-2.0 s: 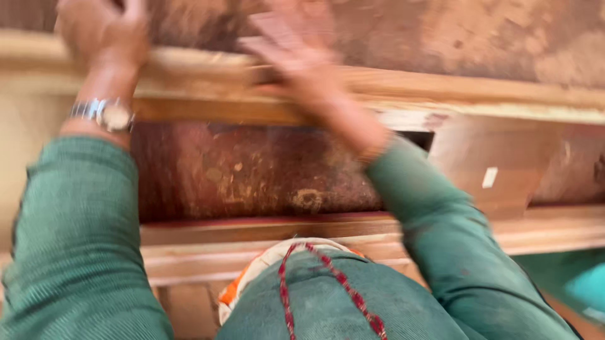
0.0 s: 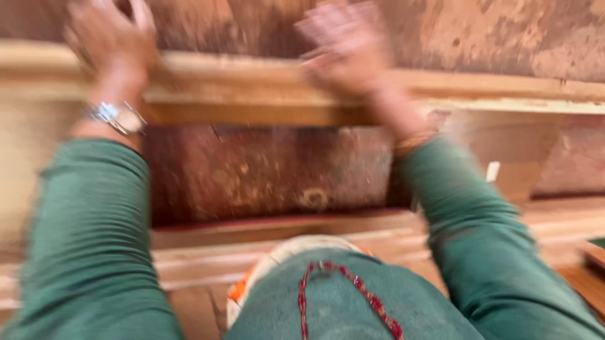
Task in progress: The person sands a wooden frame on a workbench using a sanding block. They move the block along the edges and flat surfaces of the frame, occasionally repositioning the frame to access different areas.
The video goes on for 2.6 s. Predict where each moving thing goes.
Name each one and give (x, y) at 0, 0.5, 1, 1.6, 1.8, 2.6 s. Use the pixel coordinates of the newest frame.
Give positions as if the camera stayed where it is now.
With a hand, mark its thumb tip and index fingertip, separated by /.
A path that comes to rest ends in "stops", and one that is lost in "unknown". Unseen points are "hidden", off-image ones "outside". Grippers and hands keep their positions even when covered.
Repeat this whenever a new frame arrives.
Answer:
brown sandpaper sanding block: hidden hidden (184, 52) (468, 245) (431, 229) (336, 187)
right hand: (319, 65)/(312, 32) (248, 51)/(249, 28) (202, 49)/(207, 42) (494, 229)/(479, 227) (459, 225)/(450, 215) (421, 294)/(409, 269)

